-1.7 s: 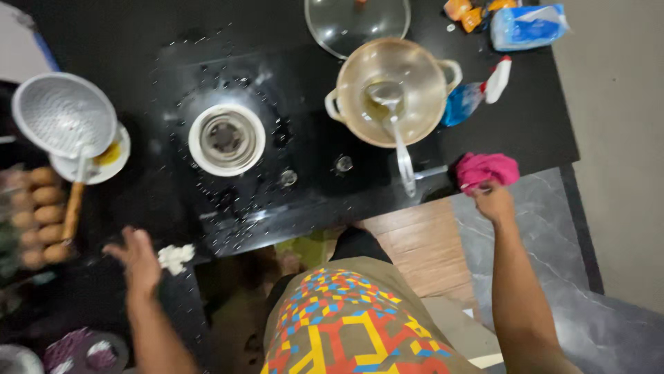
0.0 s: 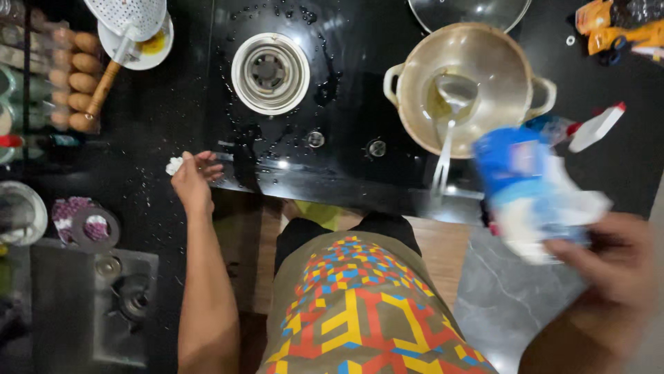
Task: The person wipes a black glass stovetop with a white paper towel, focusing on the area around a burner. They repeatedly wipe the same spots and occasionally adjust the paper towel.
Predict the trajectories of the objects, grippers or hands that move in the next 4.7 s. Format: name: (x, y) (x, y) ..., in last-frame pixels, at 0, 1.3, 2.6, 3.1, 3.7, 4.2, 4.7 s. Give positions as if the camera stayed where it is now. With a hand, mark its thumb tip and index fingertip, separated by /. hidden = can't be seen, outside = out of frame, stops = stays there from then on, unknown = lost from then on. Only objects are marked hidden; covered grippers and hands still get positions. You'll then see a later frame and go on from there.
blue tissue pack: (527, 192) (433, 174) stops
white paper towel: (579, 206) (467, 183) (292, 157) (341, 60) (306, 108) (316, 84) (318, 104)
left hand: (186, 153)/(208, 156) (232, 130)/(224, 120) (284, 159)/(290, 151) (246, 174)/(253, 167) (248, 181)/(255, 175) (245, 181)/(252, 175) (241, 179)/(244, 170)
right hand: (576, 252)/(585, 227) (488, 182)/(486, 184) (296, 161)/(294, 145) (338, 70)/(340, 68) (309, 117)/(308, 113) (315, 92)/(315, 90) (314, 117)/(313, 115)

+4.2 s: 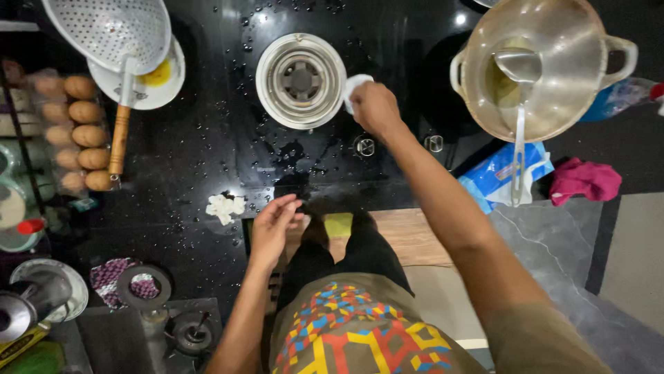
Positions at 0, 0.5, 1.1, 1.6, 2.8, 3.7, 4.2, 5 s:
white paper towel: (356, 89) (362, 113) (337, 121) (327, 130) (312, 130) (312, 140) (294, 145) (367, 52)
left hand: (291, 207)/(295, 198) (286, 204)/(285, 193) (276, 208)/(274, 198) (277, 216)/(274, 205) (285, 214)/(281, 205) (283, 217)/(279, 208) (285, 216)/(281, 208) (294, 195)/(291, 187)
right hand: (355, 99)/(354, 96) (358, 128)/(356, 125) (339, 139)/(339, 138) (335, 148)/(332, 143) (327, 146)/(323, 142) (324, 148)/(320, 143) (310, 155)/(306, 152) (372, 45)/(370, 42)

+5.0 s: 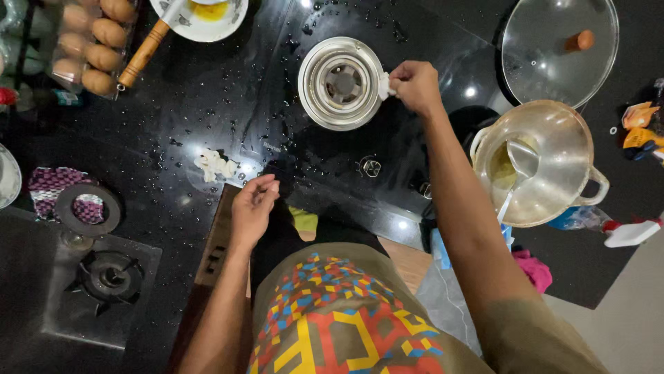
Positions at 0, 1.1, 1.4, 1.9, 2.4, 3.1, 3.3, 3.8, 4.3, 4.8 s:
white paper towel: (385, 85) (390, 87) (371, 42) (363, 43) (368, 42) hidden hidden hidden hidden (315, 43)
left hand: (275, 187)/(272, 178) (287, 170)/(286, 161) (287, 170)/(284, 160) (281, 168)/(278, 159) (267, 175)/(264, 165) (262, 185)/(258, 173) (260, 187)/(256, 176) (259, 194)/(255, 183) (257, 198)/(253, 188) (264, 194)/(260, 183)
right hand: (391, 81)/(391, 78) (394, 82)/(395, 80) (374, 38)/(372, 35) (368, 41)/(369, 41) (376, 33)/(366, 36) (303, 70)/(302, 65) (299, 99)/(303, 94) (317, 143)/(321, 136) (293, 71)/(297, 65) (324, 30)/(319, 28)

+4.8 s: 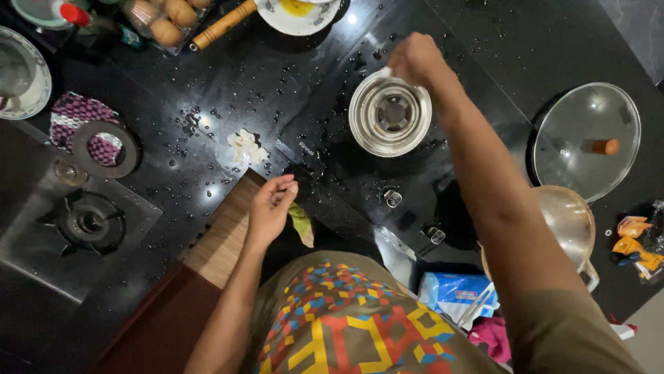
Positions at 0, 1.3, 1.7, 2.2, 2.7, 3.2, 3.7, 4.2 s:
white paper towel: (385, 73) hidden hidden (337, 128) (252, 136) (275, 155) stops
white paper towel: hidden hidden hidden hidden hidden (481, 292) (481, 292) (484, 309)
metal spatula: (478, 302) (478, 302) (478, 302) (478, 302) (478, 302) (503, 273) (521, 253) (535, 264)
left hand: (294, 188)/(292, 177) (299, 180)/(298, 169) (298, 182)/(296, 170) (289, 185)/(287, 174) (259, 191)/(258, 181) (257, 190)/(257, 181) (354, 205)/(355, 195) (432, 255)/(431, 245)
right hand: (396, 65)/(392, 61) (351, 102)/(357, 105) (339, 134)/(346, 131) (341, 130)/(345, 125) (260, 147)/(257, 144) (317, 175)/(319, 162) (475, 306)/(475, 314) (457, 291)/(453, 303)

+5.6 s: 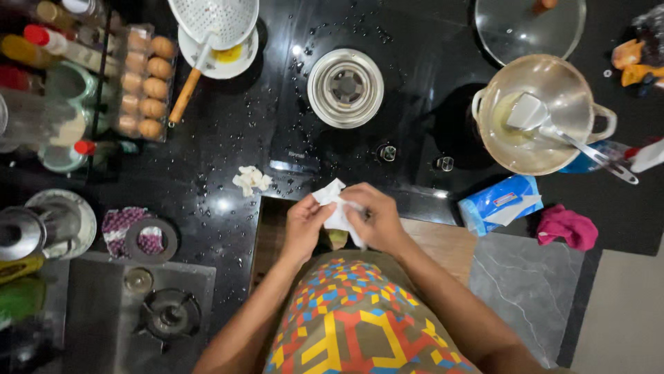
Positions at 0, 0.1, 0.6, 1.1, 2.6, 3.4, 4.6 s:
white paper towel: (337, 208) (332, 205) (404, 117) (379, 36) hidden (323, 90) (404, 105)
left hand: (334, 204)/(337, 193) (328, 205)/(332, 195) (309, 198)/(315, 190) (293, 188)/(297, 182) (277, 201)/(276, 191) (267, 218)/(265, 207) (371, 172)/(371, 161)
right hand: (344, 209)/(342, 195) (337, 219)/(340, 199) (415, 118)/(413, 108) (372, 37)/(371, 28) (311, 73)/(310, 71) (352, 134)/(354, 132) (402, 122)/(401, 114)

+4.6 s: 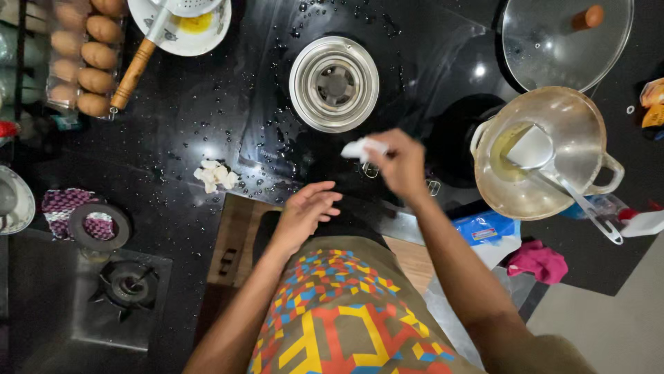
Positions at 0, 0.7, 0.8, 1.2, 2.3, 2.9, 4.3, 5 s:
white paper towel: (361, 150) (357, 52) (359, 55) (373, 85) (325, 149) (356, 50) (365, 110) (360, 123)
left hand: (327, 200)/(332, 185) (300, 193)/(303, 182) (301, 192)/(303, 180) (305, 190)/(307, 177) (302, 194)/(304, 181) (296, 187)/(298, 173) (281, 193)/(284, 179) (260, 209)/(265, 195)
right hand: (369, 151)/(370, 141) (364, 54)/(364, 50) (370, 61)/(366, 53) (381, 85)/(379, 79) (327, 149)/(327, 144) (359, 51)/(358, 43) (367, 105)/(370, 101) (359, 118)/(361, 114)

